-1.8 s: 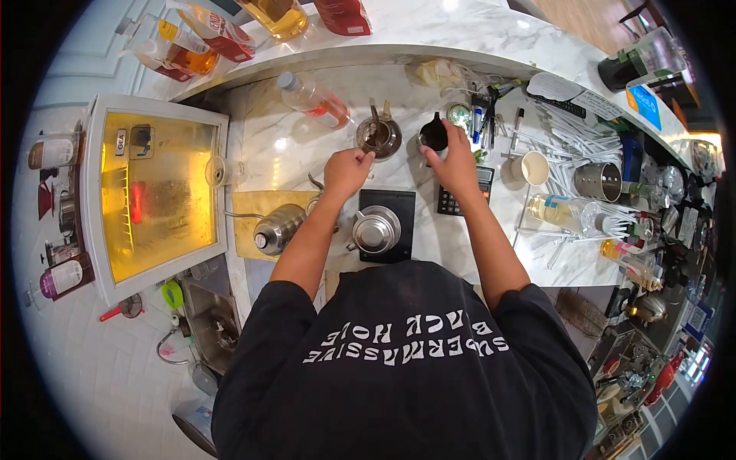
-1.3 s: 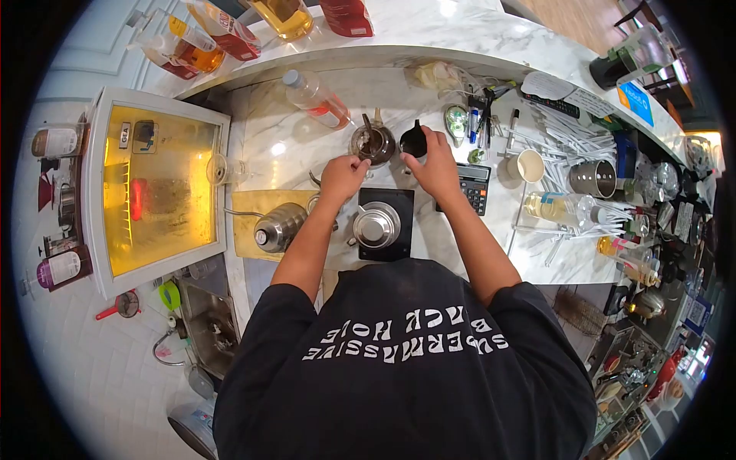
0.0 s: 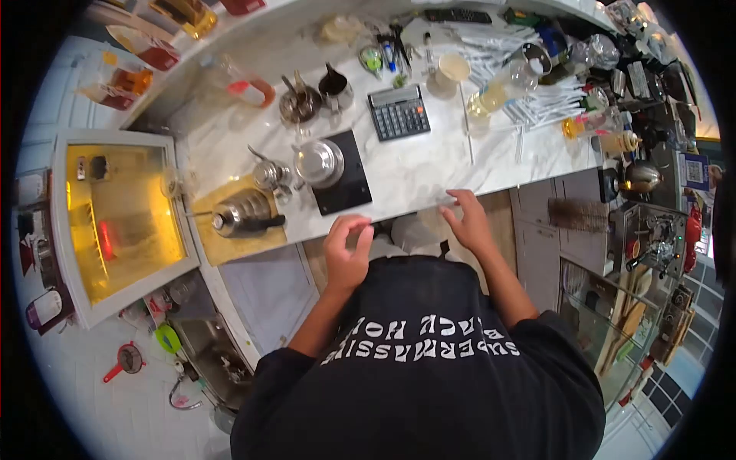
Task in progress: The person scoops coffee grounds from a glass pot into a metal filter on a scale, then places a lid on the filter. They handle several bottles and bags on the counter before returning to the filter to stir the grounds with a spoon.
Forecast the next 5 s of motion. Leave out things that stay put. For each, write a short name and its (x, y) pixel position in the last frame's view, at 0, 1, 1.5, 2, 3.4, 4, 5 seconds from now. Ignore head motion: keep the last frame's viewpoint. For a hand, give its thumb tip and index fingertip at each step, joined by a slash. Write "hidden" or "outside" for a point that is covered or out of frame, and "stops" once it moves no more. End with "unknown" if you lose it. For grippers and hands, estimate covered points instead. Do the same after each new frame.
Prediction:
clear syrup bottle with blue label: (504, 87) (504, 87) (531, 94) (481, 175) (183, 252) (107, 170) (150, 140)
left hand: (368, 226)/(365, 220) (486, 174)/(480, 170) (479, 167)/(467, 160) (463, 214)/(463, 200) (187, 300)/(176, 287) (160, 253)/(147, 238) (163, 260)/(161, 248)
right hand: (444, 208)/(449, 190) (537, 86)/(540, 57) (562, 83)/(564, 57) (546, 158)/(538, 113) (129, 282)/(116, 260) (75, 170)/(77, 148) (131, 133)/(130, 117)

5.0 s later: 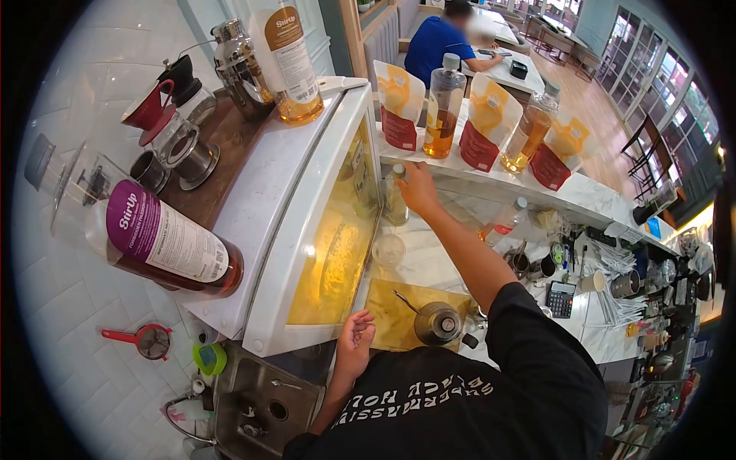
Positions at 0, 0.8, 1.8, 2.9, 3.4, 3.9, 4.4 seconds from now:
clear syrup bottle with red label: (505, 222) (505, 222) (454, 207) (415, 198) stops
amber syrup bottle with yellow label: (443, 108) (443, 108) (443, 108) (443, 108) (443, 112) (472, 196) (449, 209)
left hand: (373, 325)/(367, 309) (402, 308)/(401, 296) (386, 310)/(388, 298) (383, 305)/(386, 299) (375, 310)/(379, 302) (385, 312)/(387, 305) (392, 301)/(391, 292)
right hand: (396, 177)/(404, 162) (476, 223)/(491, 208) (455, 192)/(462, 181) (462, 127)/(464, 125) (440, 79)/(448, 60) (483, 167)/(490, 148) (450, 190)/(452, 173)

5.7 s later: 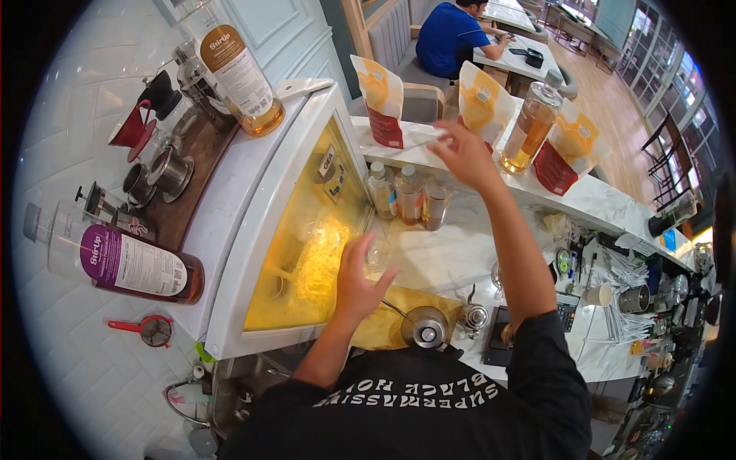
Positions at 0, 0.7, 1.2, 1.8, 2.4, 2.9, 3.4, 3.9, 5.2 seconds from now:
yellow and red pouch: (381, 102) (351, 103) (342, 96) stops
yellow and red pouch: (482, 106) (482, 106) (482, 106) (430, 111) (384, 112) stops
yellow and red pouch: (568, 152) (568, 152) (568, 152) (568, 152) (568, 152) (568, 152) (568, 152) (569, 150) (515, 147)
left hand: (394, 267)/(371, 230) (351, 335)/(336, 314) (374, 329)/(366, 307) (365, 332)/(355, 311) (367, 332)/(355, 313) (370, 330)/(358, 309) (411, 307)/(404, 284) (469, 307)/(471, 281) (422, 306)/(417, 284)
right hand: (428, 146)/(436, 123) (342, 98)/(349, 83) (503, 127)/(535, 117) (449, 124)/(448, 123) (404, 122)/(401, 122) (404, 124)/(406, 111) (493, 167)/(502, 151) (554, 167)/(586, 160) (499, 176)/(506, 159)

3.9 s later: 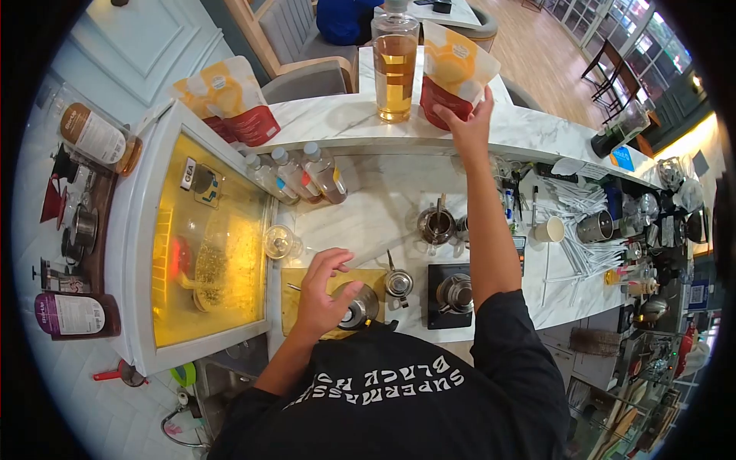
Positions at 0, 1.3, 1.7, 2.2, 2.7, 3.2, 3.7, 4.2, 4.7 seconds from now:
yellow and red pouch: (454, 78) (360, 93) (288, 89) stops
left hand: (359, 282)/(351, 254) (315, 289)/(303, 267) (292, 287)/(281, 270) (295, 282)/(286, 266) (305, 281)/(294, 264) (308, 286)/(297, 269) (300, 292)/(288, 275) (297, 295)/(285, 278) (302, 300)/(292, 281)
right hand: (439, 101)/(485, 85) (352, 131)/(361, 109) (289, 121)/(296, 99) (287, 119)/(290, 99) (292, 126)/(297, 104) (292, 128)/(299, 105) (292, 127)/(301, 106) (295, 128)/(306, 101) (362, 133)/(366, 124)

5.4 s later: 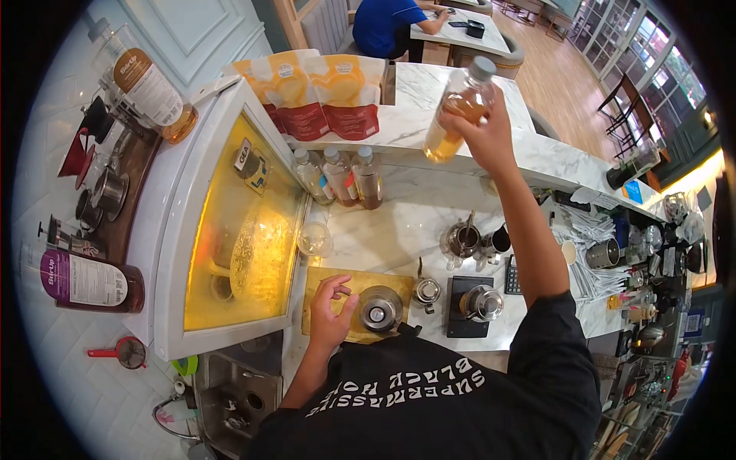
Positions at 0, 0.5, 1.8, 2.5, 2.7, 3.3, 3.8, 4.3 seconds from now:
golden syrup bottle with grey cap: (459, 113) (415, 194) (396, 177) stops
left hand: (357, 295)/(349, 276) (346, 294)/(338, 276) (352, 289)/(344, 271) (337, 323)/(330, 304) (333, 332)/(328, 314) (407, 379)/(404, 363) (476, 402)/(477, 387) (446, 357)/(447, 343)
right hand: (445, 114)/(473, 77) (404, 198)/(421, 165) (384, 181)/(404, 158) (423, 200)/(444, 175) (453, 218)/(460, 204) (537, 349)/(538, 340) (526, 371)/(530, 360) (498, 321)/(512, 298)

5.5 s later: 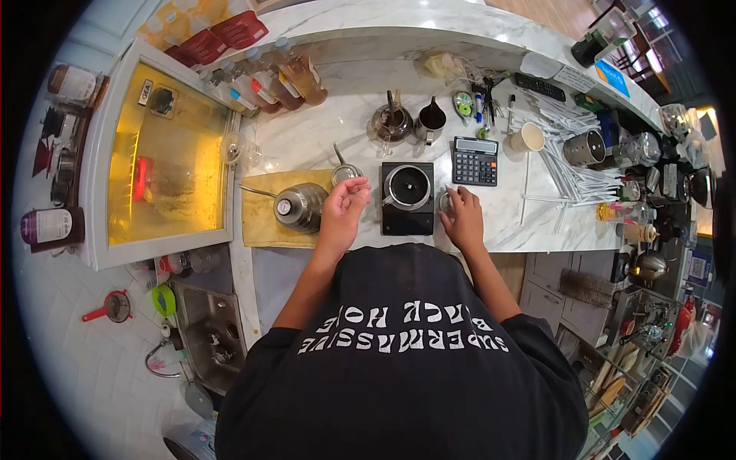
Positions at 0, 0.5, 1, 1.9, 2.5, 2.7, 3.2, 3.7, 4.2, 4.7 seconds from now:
glass teapot with coffee grounds: (392, 123) (392, 123) (392, 123) (377, 116) (352, 174) (344, 195) (342, 213) (377, 213) (390, 231) (405, 215)
metal spoon: (390, 106) (390, 106) (390, 106) (390, 106) (394, 177) (373, 207) (381, 231) (417, 235) (423, 253) (430, 237)
left hand: (364, 188)/(367, 177) (364, 182)/(368, 173) (383, 129)/(377, 127) (370, 119)/(368, 135) (323, 197)/(319, 212) (311, 223)/(308, 233) (304, 258)/(298, 257) (347, 291)/(330, 265) (376, 308)/(351, 284) (389, 288)/(367, 266)
right hand: (442, 212)/(450, 187) (440, 212)/(444, 194) (452, 163)/(457, 146) (457, 150)/(465, 130) (370, 185)/(380, 148) (358, 220)/(350, 201) (363, 270)/(349, 268) (421, 286)/(424, 287) (443, 288)/(444, 287) (467, 267)/(470, 264)

